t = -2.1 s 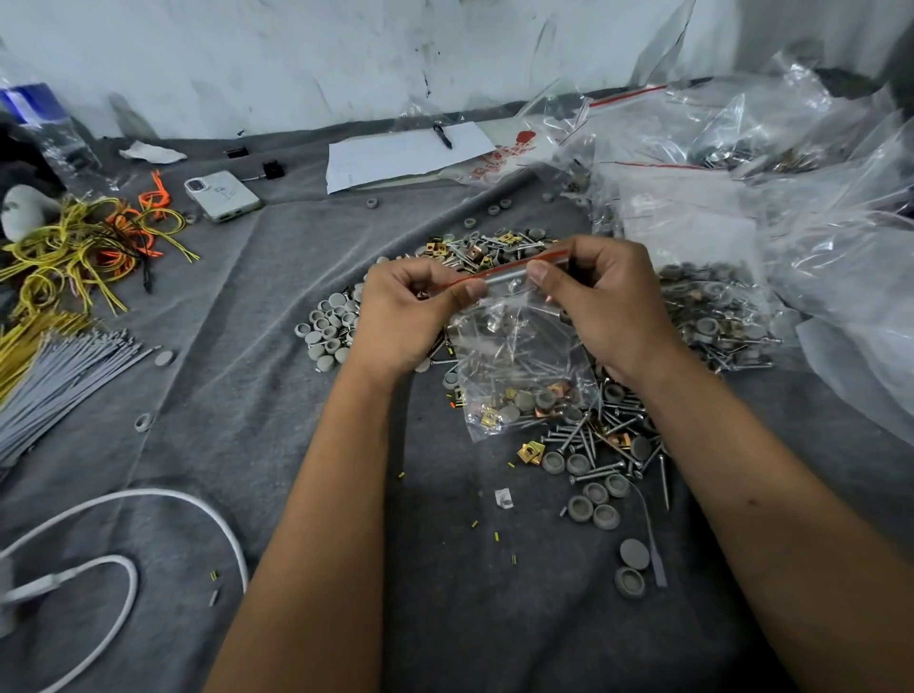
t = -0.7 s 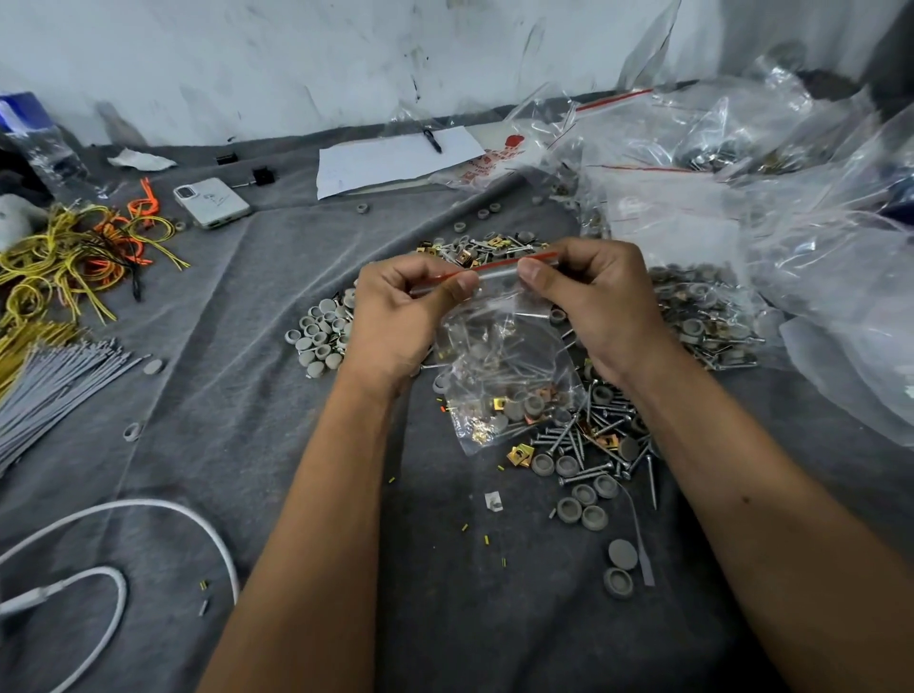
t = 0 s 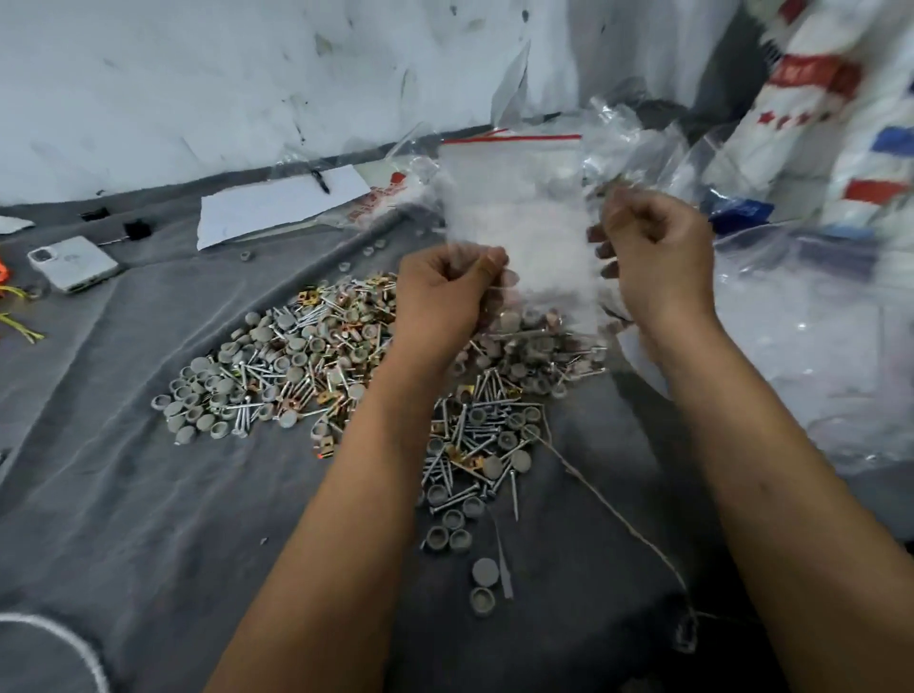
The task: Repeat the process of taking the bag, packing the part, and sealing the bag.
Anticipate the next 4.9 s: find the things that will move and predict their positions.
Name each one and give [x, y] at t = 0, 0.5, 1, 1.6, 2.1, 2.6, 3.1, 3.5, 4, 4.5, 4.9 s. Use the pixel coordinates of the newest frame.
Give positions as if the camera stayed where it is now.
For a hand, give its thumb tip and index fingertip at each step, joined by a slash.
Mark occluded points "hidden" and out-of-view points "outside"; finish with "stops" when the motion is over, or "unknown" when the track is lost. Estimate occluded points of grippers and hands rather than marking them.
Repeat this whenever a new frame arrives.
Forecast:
clear zip bag of hardware with red stripe: [523, 250] [520, 287] [540, 291] stops
clear zip bag of small parts: hidden hidden hidden [523, 200] [253, 325] [275, 352] [337, 359] [301, 331] [319, 364] [347, 372] [339, 361]
left hand: [494, 266]/[501, 280] [656, 259]/[644, 230] [744, 368]/[694, 330] [524, 255]/[508, 249] [298, 367]/[271, 367] [345, 320]/[323, 338] [330, 351]/[341, 356] [276, 361]/[262, 349] [306, 372]/[308, 369] [334, 360]/[337, 366] [321, 353]/[325, 357]
right hand: [607, 205]/[595, 214] [716, 387]/[728, 377] [736, 350]/[773, 313] [588, 189]/[620, 211] [329, 329]/[324, 339] [343, 349]/[352, 367] [348, 347]/[354, 359] [363, 340]/[374, 348] [377, 390]/[383, 387] [365, 372]/[356, 360] [371, 400]/[392, 393]

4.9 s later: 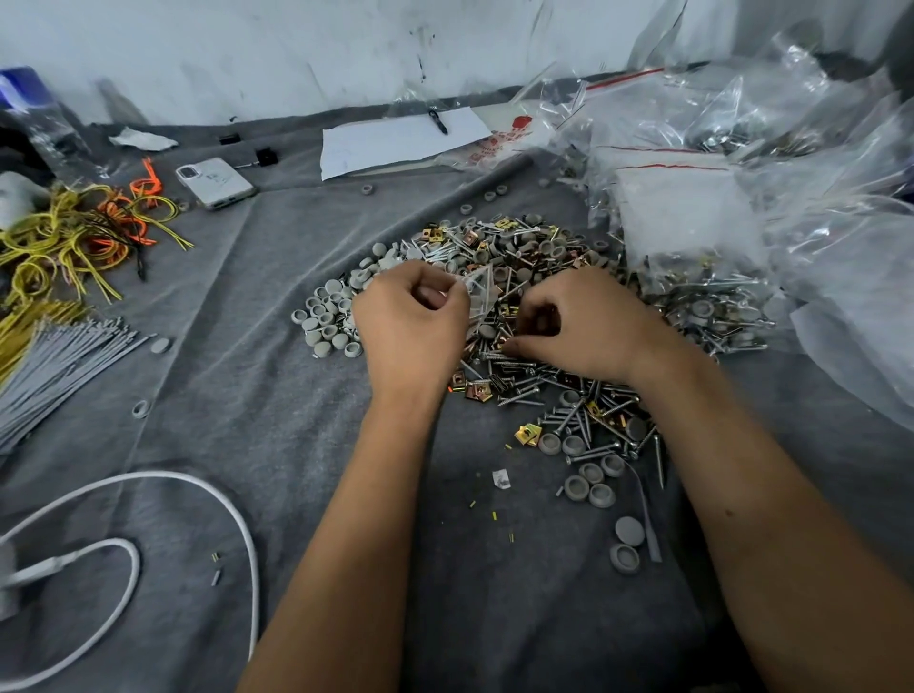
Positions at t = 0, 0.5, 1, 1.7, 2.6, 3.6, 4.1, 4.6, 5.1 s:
clear zip bag of small parts: [476, 297] [483, 302] [479, 292] [480, 295] [478, 292] [483, 292] [489, 296] [494, 298] [512, 308]
left hand: [457, 287]/[464, 291] [472, 294]/[472, 303] [466, 284]/[458, 290] [461, 298]/[469, 298] [456, 295]/[462, 293] [457, 294]/[463, 289] [465, 298]/[471, 298] [468, 296]/[473, 296] [486, 304]/[490, 302]
right hand: [500, 343]/[520, 339] [518, 288]/[505, 280] [508, 294]/[510, 287] [502, 302]/[503, 290] [533, 345]/[542, 346] [529, 361]/[540, 352] [533, 291]/[536, 287] [507, 294]/[518, 272] [559, 487]/[557, 469]

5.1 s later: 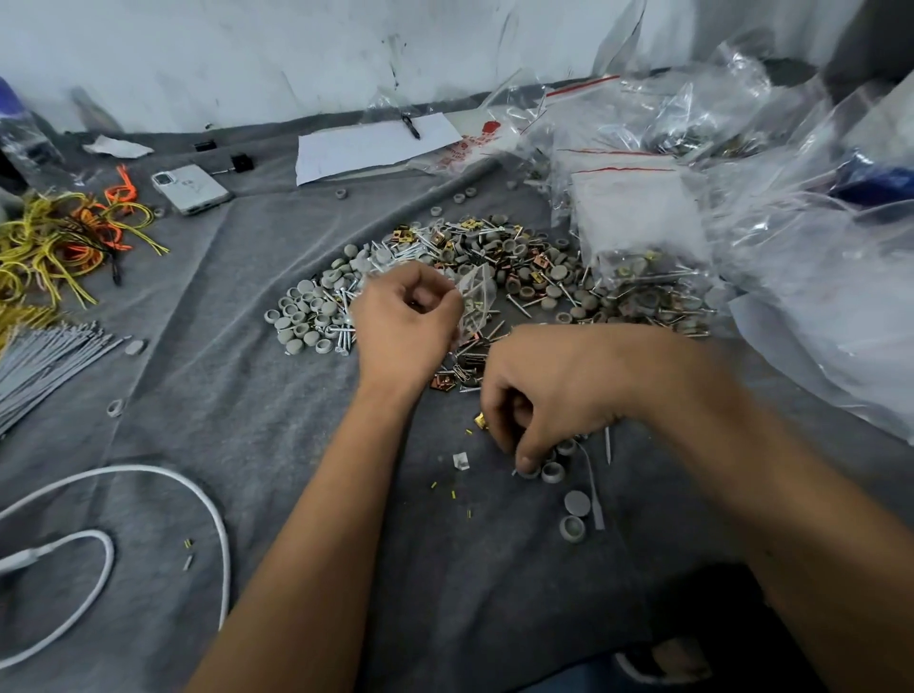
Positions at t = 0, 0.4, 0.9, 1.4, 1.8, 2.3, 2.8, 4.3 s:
clear zip bag of small parts: [473, 303] [479, 310] [492, 309] [493, 306] [488, 310] [496, 309] stops
left hand: [449, 299]/[452, 297] [461, 307]/[463, 307] [472, 304]/[473, 305] stops
right hand: [514, 467]/[512, 450] [492, 345]/[497, 346] [513, 328]/[521, 323] [493, 445]/[501, 428] [500, 328]/[510, 318] [533, 400]/[532, 390] [511, 421]/[511, 417] [537, 401]/[535, 403]

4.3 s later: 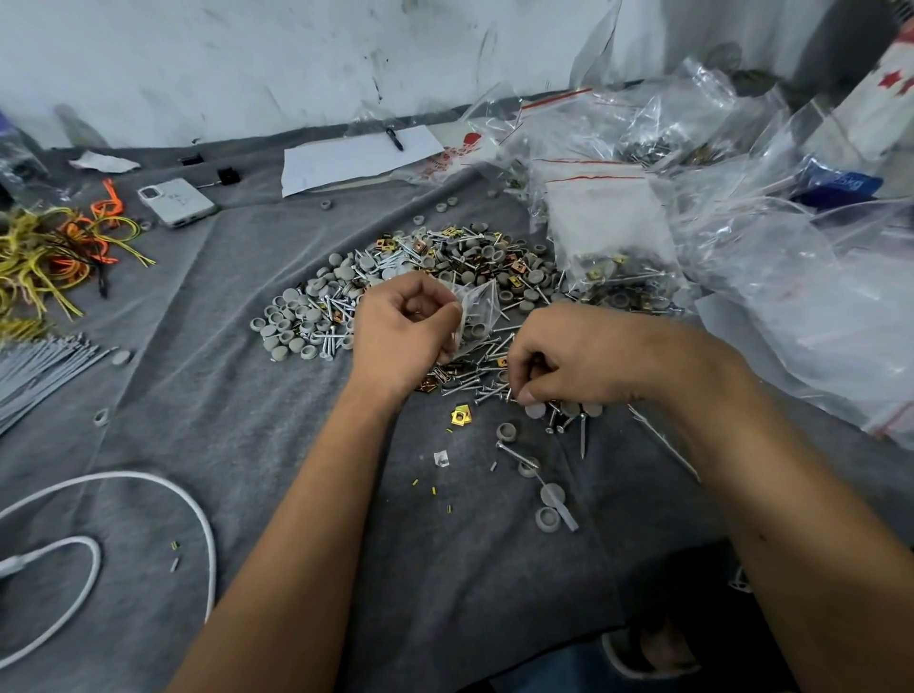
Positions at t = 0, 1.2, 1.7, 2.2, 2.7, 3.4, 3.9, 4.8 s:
clear zip bag of small parts: [476, 314] [468, 315] [463, 304] [465, 313] [445, 290] [366, 287] [413, 320] [403, 311]
left hand: [453, 311]/[454, 312] [455, 307]/[454, 310] [443, 296]/[443, 295] [450, 304]/[451, 305] [422, 279]/[424, 281] [345, 233]/[349, 224] [396, 306]/[387, 303] [381, 297]/[382, 306]
right hand: [514, 399]/[512, 401] [479, 318]/[486, 303] [504, 450]/[497, 432] [473, 306]/[479, 294] [464, 265]/[481, 239] [466, 261]/[462, 256] [502, 276]/[495, 263] [436, 317]/[440, 314]

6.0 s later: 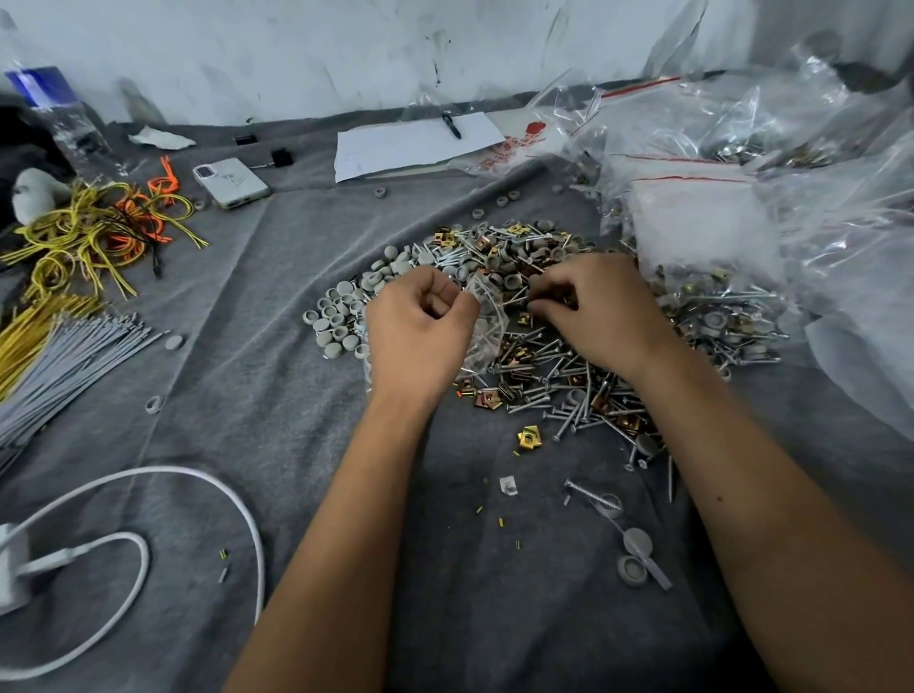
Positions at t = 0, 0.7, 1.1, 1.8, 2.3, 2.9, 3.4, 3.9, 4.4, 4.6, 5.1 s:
clear zip bag of small parts: [483, 326] [484, 333] [466, 320] [453, 307] [476, 337] [464, 319] [463, 309] [479, 340] [449, 305] [449, 306] [473, 338]
left hand: [462, 301]/[461, 314] [471, 303]/[470, 315] [447, 292]/[448, 305] [429, 286]/[432, 297] [466, 295]/[464, 307] [442, 288]/[443, 299] [442, 289]/[443, 302] [468, 297]/[465, 308] [421, 278]/[426, 290] [420, 280]/[424, 292] [460, 297]/[460, 308]
right hand: [529, 303]/[525, 290] [502, 291]/[500, 274] [520, 279]/[516, 267] [504, 300]/[510, 290] [488, 298]/[488, 283] [498, 321]/[509, 320] [506, 343]/[502, 330] [488, 308]/[488, 294] [488, 318]/[501, 308] [493, 324]/[502, 315] [478, 296]/[485, 282]

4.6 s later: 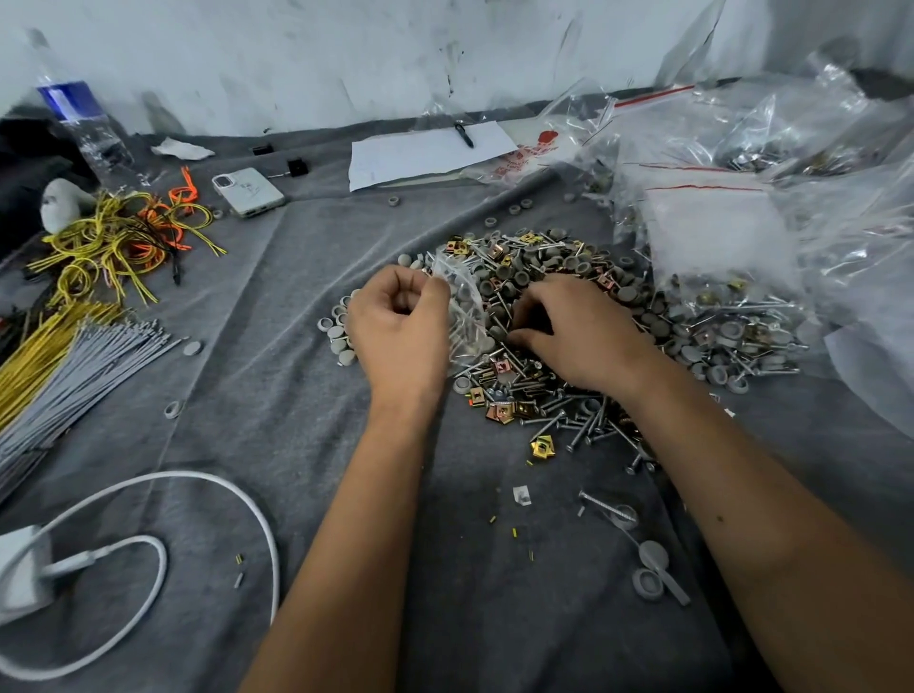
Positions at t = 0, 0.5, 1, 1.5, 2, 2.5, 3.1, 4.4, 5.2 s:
clear zip bag of small parts: [463, 314] [487, 346] [455, 313] [441, 315] [444, 339] [453, 333] [449, 349] [454, 331] [423, 338]
left hand: [435, 289]/[438, 301] [474, 305]/[474, 317] [426, 284]/[432, 294] [421, 281]/[421, 295] [318, 299]/[333, 301] [435, 346]/[421, 308] [446, 396]/[435, 318] [439, 366]/[422, 349] [392, 323]/[398, 329]
right hand: [506, 333]/[515, 323] [492, 305]/[499, 291] [496, 339]/[484, 319] [501, 337]/[490, 321] [483, 338]/[481, 322] [491, 343]/[501, 331] [470, 341]/[505, 349] [473, 361]/[482, 343] [465, 338]/[467, 334]

